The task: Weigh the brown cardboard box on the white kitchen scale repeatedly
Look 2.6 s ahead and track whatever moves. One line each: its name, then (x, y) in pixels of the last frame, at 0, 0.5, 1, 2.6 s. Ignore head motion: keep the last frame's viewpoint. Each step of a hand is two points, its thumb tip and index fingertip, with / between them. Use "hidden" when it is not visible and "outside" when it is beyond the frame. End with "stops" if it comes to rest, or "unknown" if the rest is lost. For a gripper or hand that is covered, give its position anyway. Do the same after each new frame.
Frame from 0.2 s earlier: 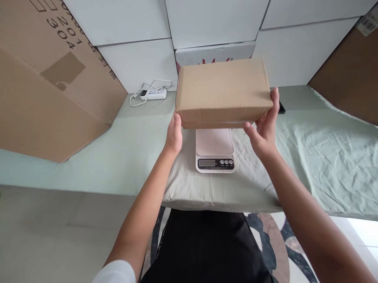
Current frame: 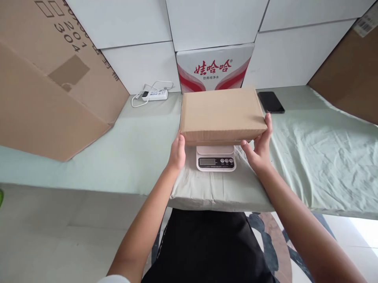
small brown cardboard box: (222, 116) (221, 121) (222, 121) (219, 98)
left hand: (178, 133)/(188, 120) (181, 136)/(191, 124) (182, 137)/(194, 127) (184, 106)/(190, 104)
right hand: (239, 148)/(265, 113) (240, 148)/(262, 116) (241, 148)/(261, 117) (237, 107)/(250, 85)

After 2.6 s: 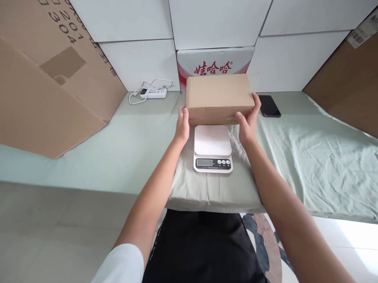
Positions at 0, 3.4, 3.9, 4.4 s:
small brown cardboard box: (219, 99) hidden (233, 108) (218, 105)

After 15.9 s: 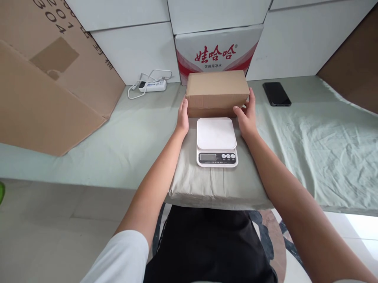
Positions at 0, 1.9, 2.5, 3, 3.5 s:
small brown cardboard box: (217, 94) (216, 94) (218, 90) (229, 102) (227, 113)
right hand: (233, 106)/(244, 87) (234, 104)/(239, 91) (235, 106)/(251, 83) (247, 141)/(279, 102) (244, 146)/(279, 111)

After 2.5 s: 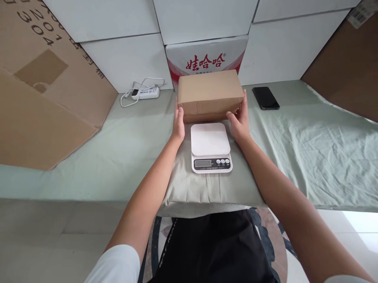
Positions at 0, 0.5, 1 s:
small brown cardboard box: (210, 97) (219, 110) (218, 120)
right hand: (226, 112)/(240, 89) (239, 146)/(267, 108) (237, 151)/(267, 117)

